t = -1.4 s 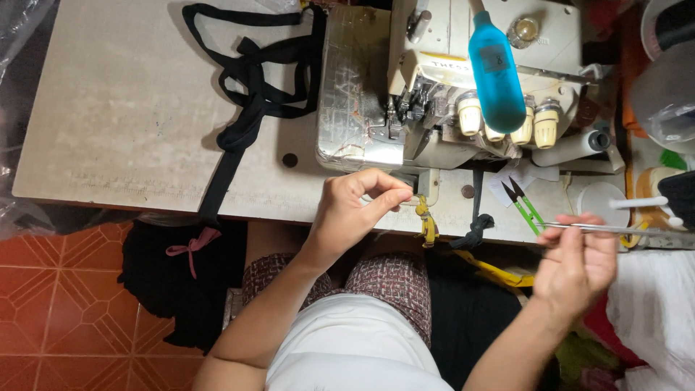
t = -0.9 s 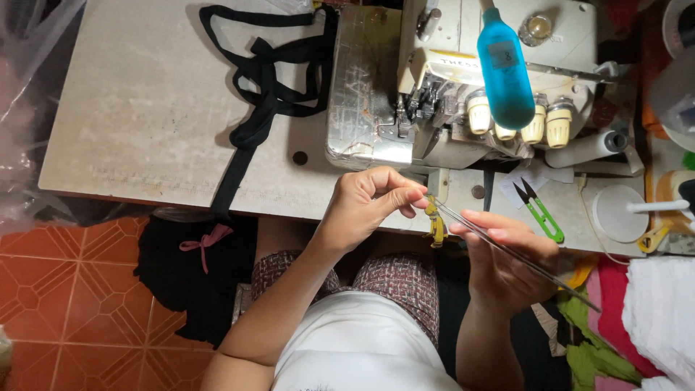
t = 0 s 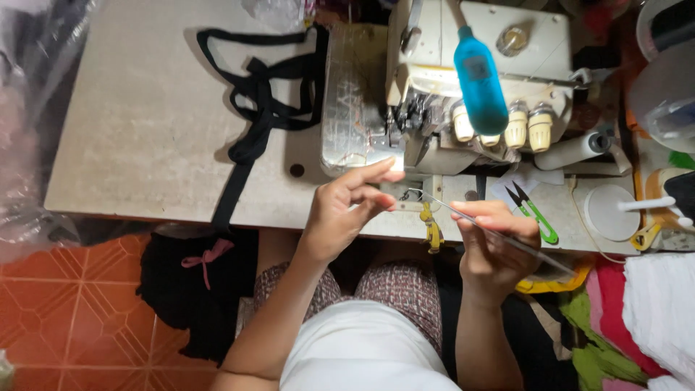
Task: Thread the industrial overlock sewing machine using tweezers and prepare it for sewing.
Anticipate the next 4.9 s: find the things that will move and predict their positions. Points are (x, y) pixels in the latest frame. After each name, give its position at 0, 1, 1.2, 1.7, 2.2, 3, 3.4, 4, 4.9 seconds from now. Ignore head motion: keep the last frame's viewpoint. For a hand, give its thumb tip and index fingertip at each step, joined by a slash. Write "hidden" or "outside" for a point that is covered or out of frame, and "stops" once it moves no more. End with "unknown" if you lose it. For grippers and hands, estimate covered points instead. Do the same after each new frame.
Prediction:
long metal tweezers: (496, 232) (465, 177) (467, 175) (463, 162) (462, 163) (477, 205) (481, 207) (482, 205) (456, 177)
thin white thread: (414, 189) (416, 139) (416, 139) (413, 135) (411, 133) (416, 147) (419, 152) (420, 151) (421, 138)
left hand: (394, 199)/(392, 161) (315, 196)/(325, 191) (315, 196)/(324, 191) (315, 198)/(325, 193) (315, 198)/(325, 193) (415, 154)/(417, 143) (414, 149)/(413, 155) (415, 154)/(412, 134) (412, 186)/(413, 151)
right hand: (457, 212)/(474, 225) (440, 143)/(447, 157) (444, 145)/(451, 156) (445, 144)/(454, 149) (442, 144)/(452, 150) (449, 188)/(465, 196) (449, 187)/(467, 195) (455, 187)/(472, 195) (434, 151)/(441, 158)

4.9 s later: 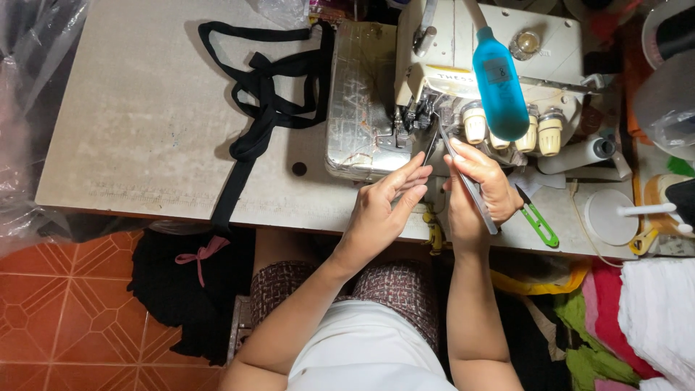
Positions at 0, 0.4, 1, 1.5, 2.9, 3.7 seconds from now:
long metal tweezers: (467, 179) (469, 172) (469, 168) (475, 170) (443, 220) (489, 222)
thin white thread: (432, 139) (431, 138) (430, 138) (428, 144) (419, 130) (280, 111)
left hand: (421, 188)/(423, 152) (420, 186)/(423, 153) (419, 185)/(421, 152) (415, 179)/(422, 150) (409, 155)/(411, 138) (111, 118)/(115, 101)
right hand: (446, 153)/(453, 160) (445, 149)/(454, 157) (447, 145)/(457, 150) (454, 153)/(466, 157) (412, 204)/(430, 211) (465, 214)/(479, 215)

